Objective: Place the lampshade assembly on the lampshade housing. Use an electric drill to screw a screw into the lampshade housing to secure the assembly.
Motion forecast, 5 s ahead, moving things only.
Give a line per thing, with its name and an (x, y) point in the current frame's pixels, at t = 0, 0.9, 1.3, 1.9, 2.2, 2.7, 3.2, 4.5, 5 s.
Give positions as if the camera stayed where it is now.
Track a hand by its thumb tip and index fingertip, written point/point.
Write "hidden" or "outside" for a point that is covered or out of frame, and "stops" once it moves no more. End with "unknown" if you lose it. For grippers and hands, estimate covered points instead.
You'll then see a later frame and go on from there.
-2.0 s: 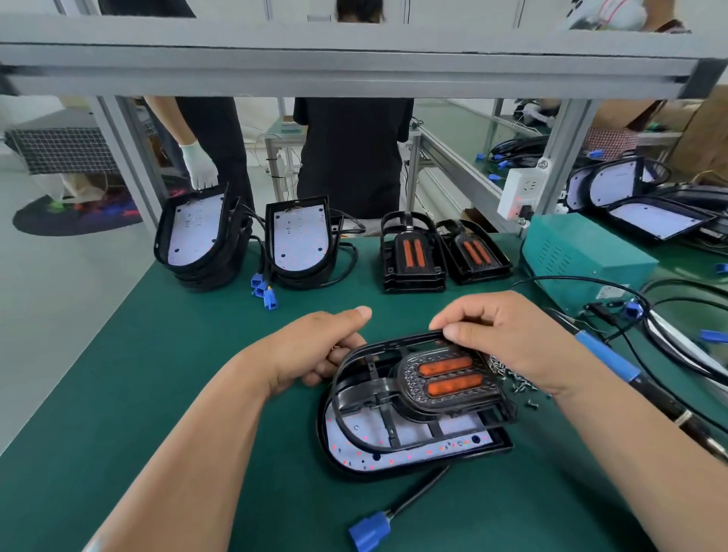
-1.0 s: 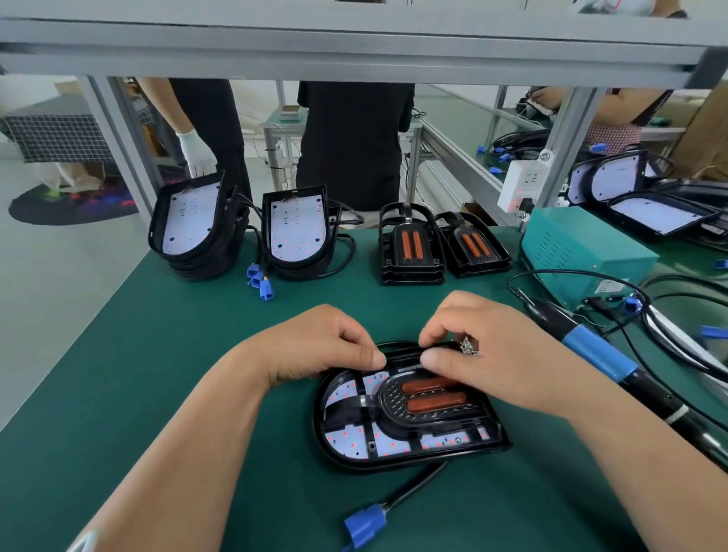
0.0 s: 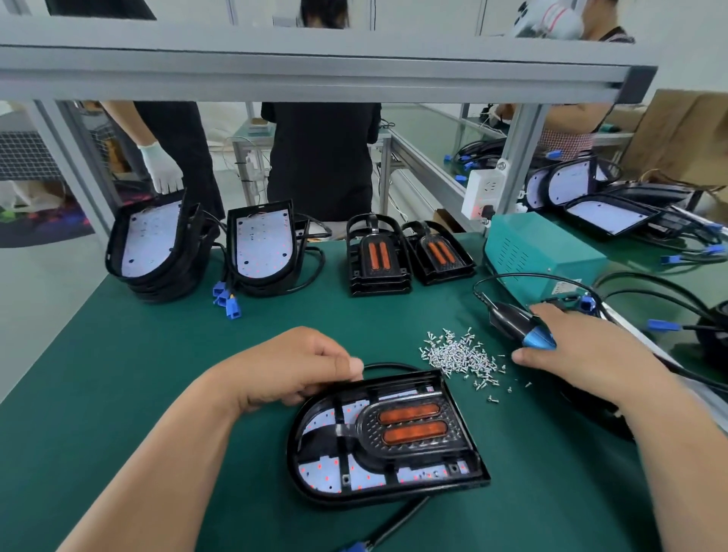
blue and black electric drill: (551, 345) (574, 280) (547, 247) (483, 281) (484, 281) (481, 281) (483, 290) (501, 270) (491, 271)
small silver screw: hidden hidden hidden (369, 342) (372, 344) (372, 347) (374, 348) (424, 385) (423, 385)
left hand: (360, 373)/(348, 393) (353, 331)/(365, 334) (353, 331)/(367, 329) (366, 349)/(373, 344) (366, 352)/(374, 345) (366, 355)/(370, 347) (366, 349)/(376, 350) (389, 387)/(367, 391) (389, 388)/(367, 392)
right hand: (510, 353)/(533, 317) (537, 274)/(538, 269) (527, 210)/(522, 215) (476, 249)/(470, 254) (477, 251)/(474, 255) (470, 250)/(469, 257) (478, 255)/(472, 266) (486, 243)/(473, 238) (466, 246)/(452, 239)

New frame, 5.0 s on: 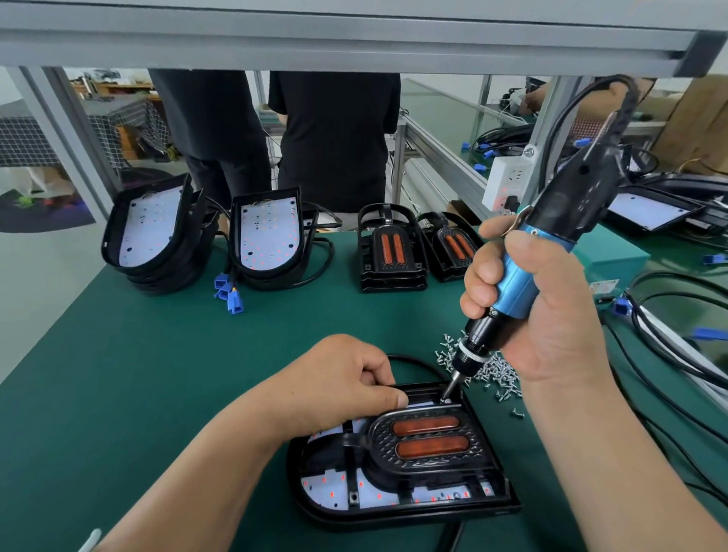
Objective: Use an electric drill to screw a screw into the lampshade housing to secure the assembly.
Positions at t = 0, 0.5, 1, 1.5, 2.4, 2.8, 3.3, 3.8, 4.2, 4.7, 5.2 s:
blue and black electric drill: (529, 271) (514, 267) (552, 263) (521, 289) (525, 285) (525, 286) (525, 285) (513, 279) stops
left hand: (402, 397)/(377, 401) (403, 396)/(375, 402) (403, 399)/(384, 406) (359, 328)/(368, 334) (372, 341)/(382, 338) (383, 344)/(380, 341) (382, 357)/(383, 345) (379, 358)/(378, 343) (383, 359)/(382, 339) (373, 348)/(385, 338) (375, 352)/(385, 341)
right hand: (499, 241)/(481, 232) (482, 244)/(484, 251) (537, 238)/(500, 212) (519, 249)/(509, 251) (524, 246)/(519, 252) (520, 246)/(518, 252) (521, 246)/(517, 250) (522, 230)/(507, 250) (523, 237)/(504, 255) (532, 237)/(516, 252) (521, 236)/(513, 249)

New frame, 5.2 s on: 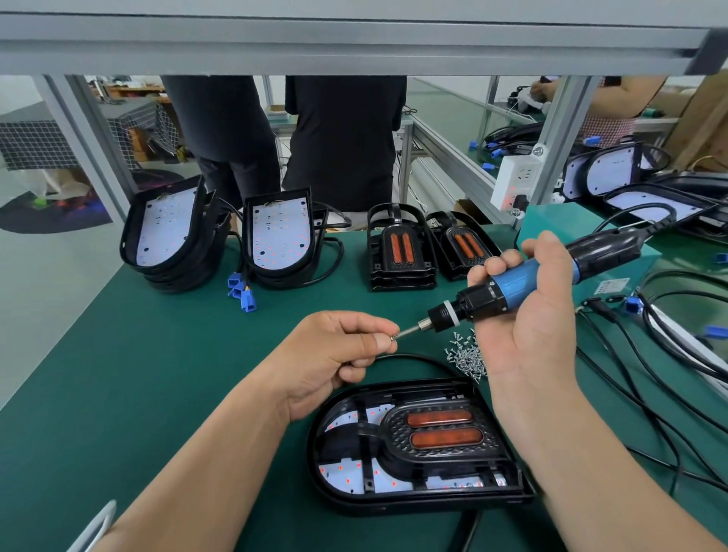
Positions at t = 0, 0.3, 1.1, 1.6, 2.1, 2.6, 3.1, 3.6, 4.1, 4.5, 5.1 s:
blue and black electric drill: (526, 281) (526, 280) (524, 283) (475, 288) (458, 291) (444, 302) (438, 294) (490, 290) (529, 281) (529, 283) (523, 283)
small silver screw: (392, 338) (393, 339) (389, 345) (363, 407) (355, 416) (344, 426) (347, 425) hidden hidden hidden hidden
left hand: (386, 349)/(396, 339) (388, 351)/(395, 340) (374, 335)/(385, 335) (367, 389)/(319, 392) (366, 390)/(349, 402) (370, 391)/(350, 406) (370, 392)/(352, 408) (348, 346)/(371, 345) (375, 344)/(395, 339) (381, 345)/(390, 343) (382, 352)/(394, 345)
right hand: (531, 235)/(523, 248) (531, 234)/(523, 249) (539, 234)/(519, 256) (462, 245)/(460, 247) (438, 254)/(433, 253) (414, 269)/(398, 257) (400, 288)/(391, 265) (483, 245)/(467, 230) (529, 235)/(522, 233) (528, 236)/(523, 236) (521, 237)/(517, 237)

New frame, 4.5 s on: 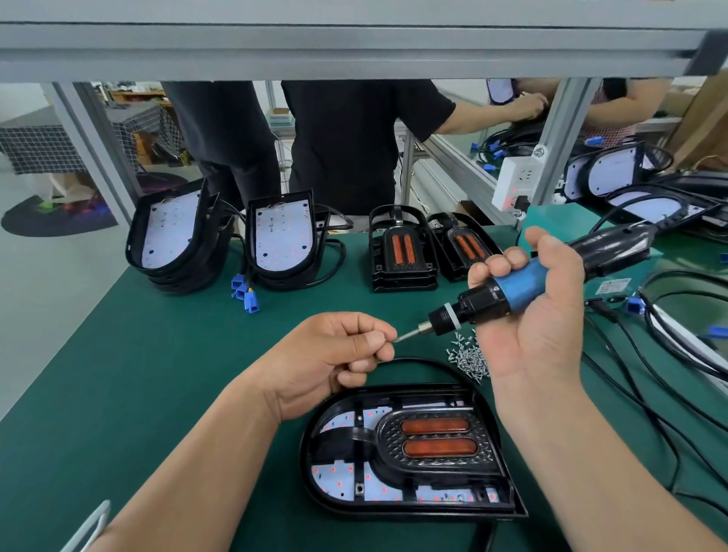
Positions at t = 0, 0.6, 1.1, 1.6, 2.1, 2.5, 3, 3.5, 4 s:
blue and black electric drill: (528, 283) (522, 284) (524, 283) (526, 283) (520, 280) (518, 281) (523, 284) (507, 283) (458, 308)
small silver screw: (391, 343) (389, 345) (390, 342) (391, 343) (389, 343) (387, 337) (383, 335) (377, 404) (371, 468)
left hand: (383, 345)/(392, 343) (384, 351)/(396, 345) (385, 352)/(394, 342) (386, 351)/(396, 341) (383, 349)/(391, 340) (380, 338)/(387, 331) (375, 326)/(391, 328) (395, 359)/(388, 372) (399, 391)/(379, 402)
right hand: (527, 237)/(522, 237) (520, 238)/(516, 238) (524, 238)/(523, 248) (524, 238)/(523, 247) (525, 233)/(519, 243) (536, 236)/(518, 251) (543, 240)/(520, 255) (497, 233)/(483, 243) (431, 274)/(417, 267)

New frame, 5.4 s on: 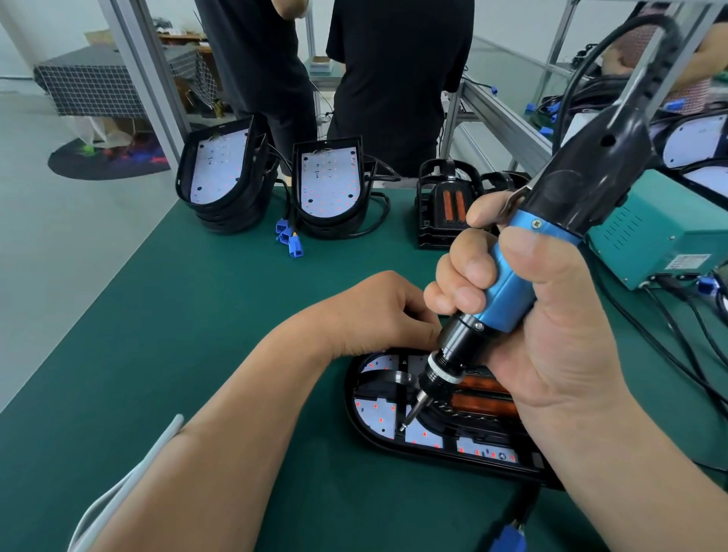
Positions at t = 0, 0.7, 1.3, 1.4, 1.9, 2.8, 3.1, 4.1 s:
blue and black electric drill: (523, 267) (525, 277) (575, 251) (595, 245) (614, 249) stops
small silver screw: (403, 428) (405, 431) (427, 414) stops
small silver screw: hidden hidden hidden hidden (421, 294) (437, 310) stops
left hand: (443, 339)/(421, 345) (439, 337)/(405, 327) (416, 291)/(434, 299) (403, 300)/(430, 298) (436, 279)/(444, 296) (443, 311)/(453, 306) (443, 313)/(453, 307) (446, 307)/(450, 314)
right hand: (494, 241)/(472, 224) (490, 264)/(462, 257) (576, 205)/(548, 198) (599, 198)/(574, 193) (618, 201)/(610, 206) (622, 198)/(615, 206) (616, 198)/(612, 207) (650, 193)/(610, 217)

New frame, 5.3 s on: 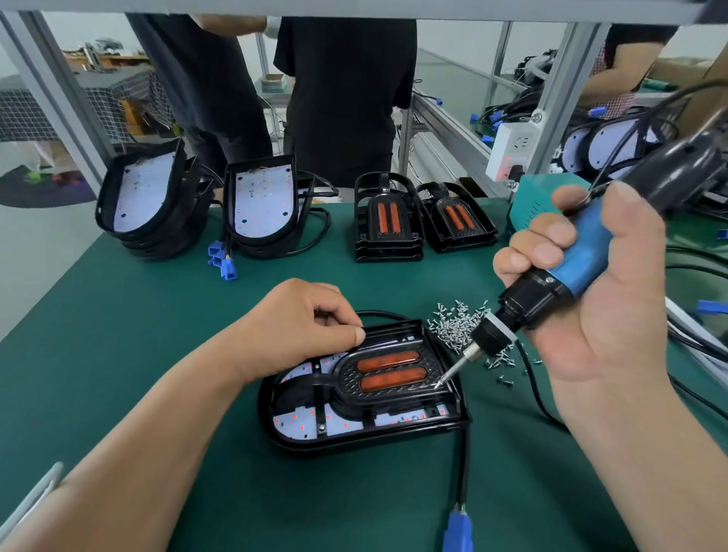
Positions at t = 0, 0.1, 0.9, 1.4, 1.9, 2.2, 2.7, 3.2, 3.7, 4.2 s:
blue and black electric drill: (587, 247) (586, 247) (562, 261) (560, 267) (565, 281) (559, 283) (573, 257) (664, 225) (663, 250) (599, 269)
small silver screw: (438, 385) (439, 396) (437, 415) (437, 419) (437, 425) (435, 429) (435, 420) stops
right hand: (598, 191)/(559, 204) (593, 191)/(555, 202) (555, 214)/(513, 214) (558, 222)/(508, 216) (532, 257)/(511, 249) (521, 271)/(501, 262) (577, 205)/(527, 209) outside/(630, 188) (653, 190)/(634, 218) (571, 251)/(576, 253)

